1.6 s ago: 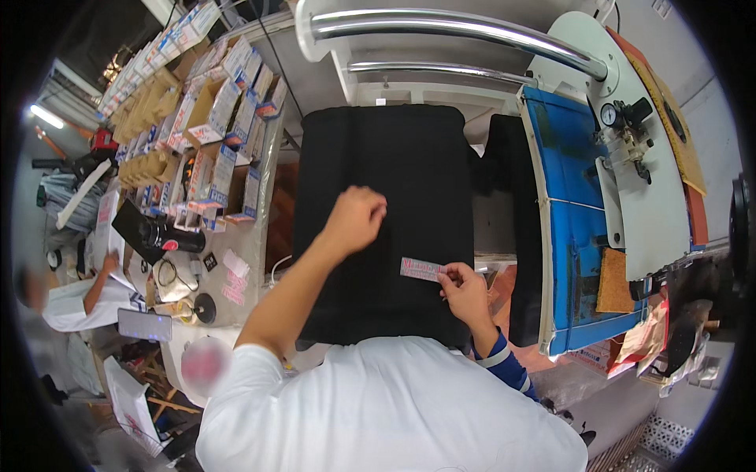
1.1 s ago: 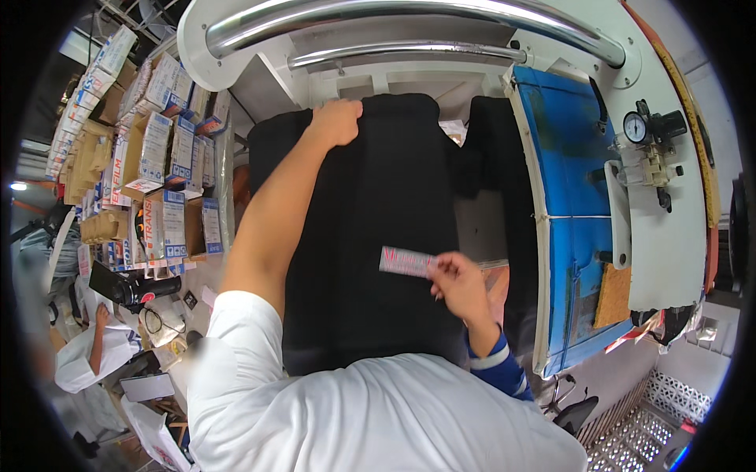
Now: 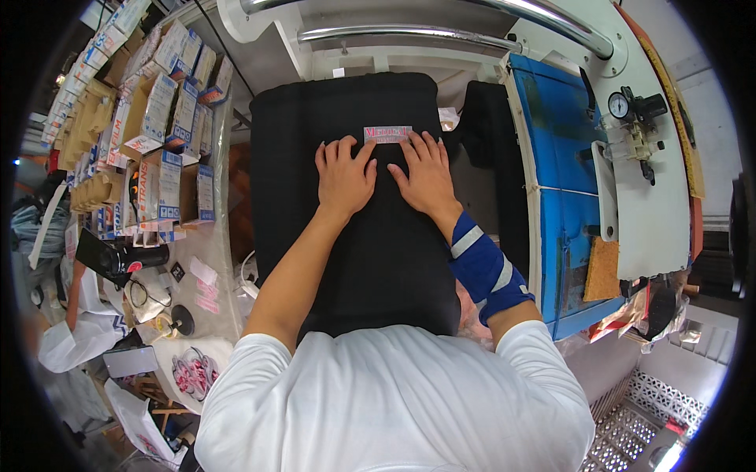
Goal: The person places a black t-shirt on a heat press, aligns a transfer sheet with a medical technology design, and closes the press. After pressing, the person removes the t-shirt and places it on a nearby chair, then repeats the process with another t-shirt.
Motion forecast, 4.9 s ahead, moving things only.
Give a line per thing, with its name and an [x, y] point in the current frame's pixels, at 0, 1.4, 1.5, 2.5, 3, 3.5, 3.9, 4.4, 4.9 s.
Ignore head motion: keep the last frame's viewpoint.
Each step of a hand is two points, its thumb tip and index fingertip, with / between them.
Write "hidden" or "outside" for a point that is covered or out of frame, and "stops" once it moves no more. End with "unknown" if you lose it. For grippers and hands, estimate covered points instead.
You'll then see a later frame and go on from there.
small pink-lettered transfer sheet: [387, 135] [387, 139] [387, 139] [392, 160] [392, 160] hidden hidden hidden hidden
heat press head with blue plate: [579, 189] [579, 189] [579, 189] [580, 197] [553, 206] [479, 238] [403, 245] [361, 268] [361, 268]
black t-shirt with printed design: [494, 153] [494, 153] [494, 153] [494, 153] [494, 153] [494, 153] [494, 153] [494, 153] [526, 182]
left hand: [374, 163]/[372, 142] [372, 169]/[369, 147] [372, 168]/[369, 147] [376, 236]/[386, 239] unknown
right hand: [393, 166]/[403, 140] [398, 169]/[407, 145] [398, 167]/[406, 144] [636, 263]/[632, 261] [593, 266]/[597, 259] [477, 318]/[570, 312] [377, 331]/[449, 324] [513, 312]/[539, 298] [591, 283]/[600, 278]

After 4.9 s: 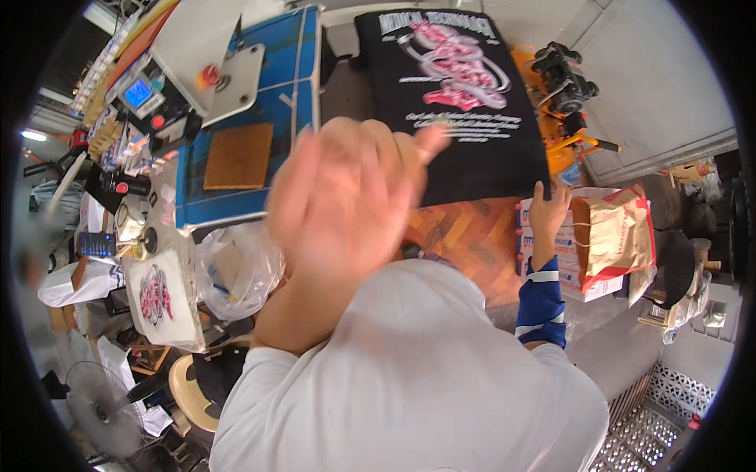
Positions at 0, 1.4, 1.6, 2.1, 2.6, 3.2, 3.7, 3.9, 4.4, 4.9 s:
black t-shirt with printed design: [455, 104] outside outside outside stops
black t-shirt with printed design and chest logo: hidden [338, 471] [338, 471] [338, 471] [338, 471] [332, 454] [329, 454] outside [350, 403] [465, 307]
left hand: [296, 137]/[325, 186] outside unknown

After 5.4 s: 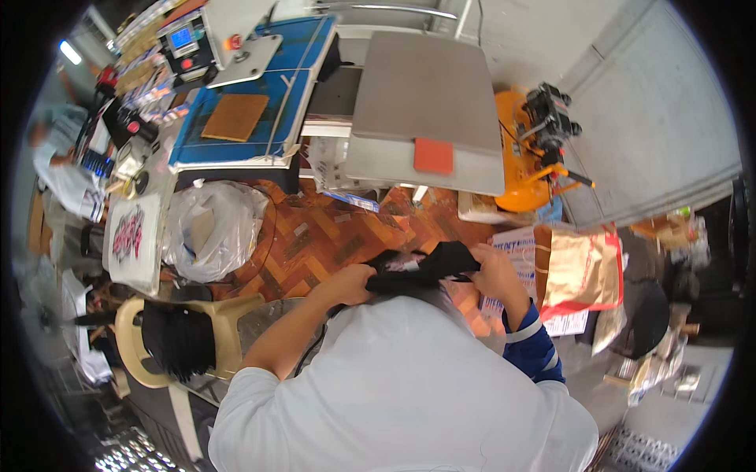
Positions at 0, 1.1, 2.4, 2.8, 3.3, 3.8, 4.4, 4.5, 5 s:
heat press head with blue plate: [246, 88] [246, 88] [246, 88] [246, 88] [246, 88] [246, 88] [246, 88] [246, 88] [240, 59]
black t-shirt with printed design and chest logo: [419, 269] [456, 201] [431, 34] [426, 103] [427, 106] [427, 106] [423, 112] [420, 116] [436, 100]
small clear backing film: hidden hidden [486, 83] [486, 83] [453, 40] [447, 36] hidden hidden hidden
left hand: [372, 292]/[374, 276] [400, 219]/[401, 208] outside [347, 17]/[347, 20] [389, 62]/[390, 57] [331, 169]/[327, 165] [321, 176]/[327, 176] [320, 180]/[324, 180] [201, 79]/[188, 76]
right hand: [469, 272]/[469, 261] [499, 198]/[517, 186] [569, 37]/[572, 40] [507, 50]/[504, 54] [447, 68]/[442, 61] [445, 62]/[440, 56] [513, 192]/[512, 205] [515, 193]/[516, 205] [443, 345]/[401, 370]

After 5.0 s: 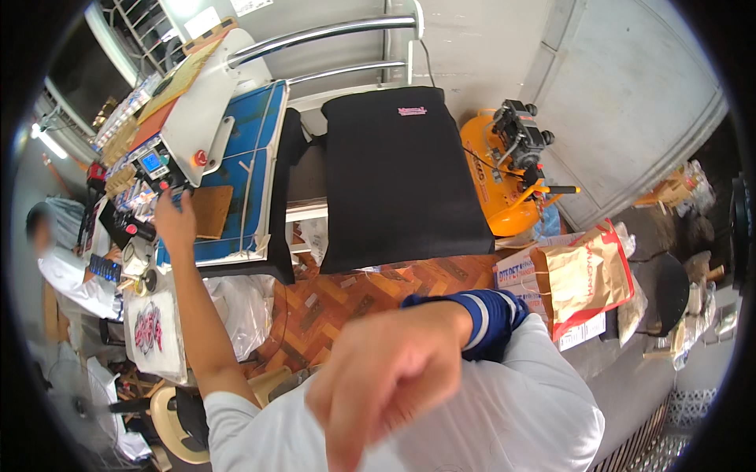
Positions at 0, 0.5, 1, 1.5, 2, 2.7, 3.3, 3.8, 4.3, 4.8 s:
plain black t-shirt: [287, 177] [287, 177] [287, 177] [287, 177] [287, 177] [287, 177] [225, 188] [347, 221] [372, 346] [301, 312]
heat press head with blue plate: [219, 159] [220, 160] [242, 180] [323, 140] [379, 116] [404, 145] stops
left hand: [188, 190]/[175, 187] [211, 187]/[193, 188] [347, 255]/[340, 241] [232, 319]/[235, 317] [291, 335]/[295, 337] [199, 240]/[209, 246] [196, 139]/[211, 140] [206, 154]/[198, 140] [230, 298]/[239, 290] [210, 326]/[220, 320]
right hand: [372, 430]/[340, 446] [377, 370]/[355, 371] [320, 214]/[321, 210] [371, 92]/[425, 75] [448, 94]/[484, 88] [469, 127]/[501, 117] [282, 210]/[285, 207] [165, 152]/[179, 137] [226, 398]/[234, 384] [215, 266]/[212, 256]

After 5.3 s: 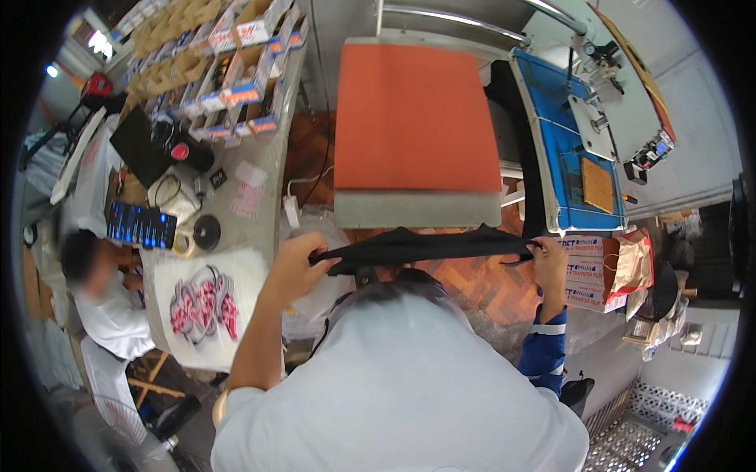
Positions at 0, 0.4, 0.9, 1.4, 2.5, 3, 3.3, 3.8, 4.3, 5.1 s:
plain black t-shirt: [425, 247] [411, 237] [422, 115] [405, 143] [406, 153] [407, 142] [410, 145] [409, 147] [404, 139] [404, 138]
left hand: [333, 262]/[322, 256] [304, 229]/[300, 227] [287, 26]/[279, 25] [321, 38]/[319, 42] [330, 136]/[326, 143] [300, 193]/[304, 195] [307, 197]/[309, 199] [331, 203]/[336, 208] [311, 64]/[325, 73] [320, 56]/[316, 58]
right hand: [537, 249]/[537, 241] [516, 241]/[517, 238] [568, 74]/[565, 69] [488, 62]/[486, 63] [481, 132]/[488, 133] [516, 190]/[504, 191] [514, 194]/[505, 194] [498, 196]/[486, 199] [502, 84]/[496, 89] [487, 75]/[483, 79]

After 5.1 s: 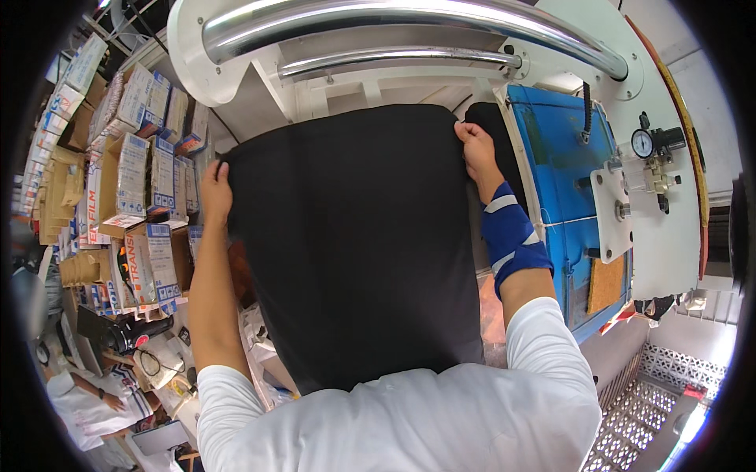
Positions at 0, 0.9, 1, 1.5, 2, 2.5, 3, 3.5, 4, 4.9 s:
plain black t-shirt: [360, 236] [362, 240] [363, 239] [360, 242] [366, 249] [368, 253] [363, 265] [368, 263] [369, 250] [369, 250]
left hand: [225, 162]/[224, 160] [234, 162]/[231, 164] [233, 165]/[229, 167] [234, 169]/[229, 168] [279, 331]/[286, 330] [275, 346]/[280, 345] [273, 355]/[279, 351] [267, 358]/[276, 351] [279, 335]/[281, 333] [256, 409]/[252, 409]
right hand: [457, 123]/[453, 128] [457, 122]/[461, 130] [454, 121]/[458, 128] [444, 125]/[451, 132] [479, 285]/[467, 286] [493, 308]/[480, 306] [503, 310]/[496, 309] [497, 308]/[489, 311] [484, 283]/[488, 281] [337, 127]/[351, 101]

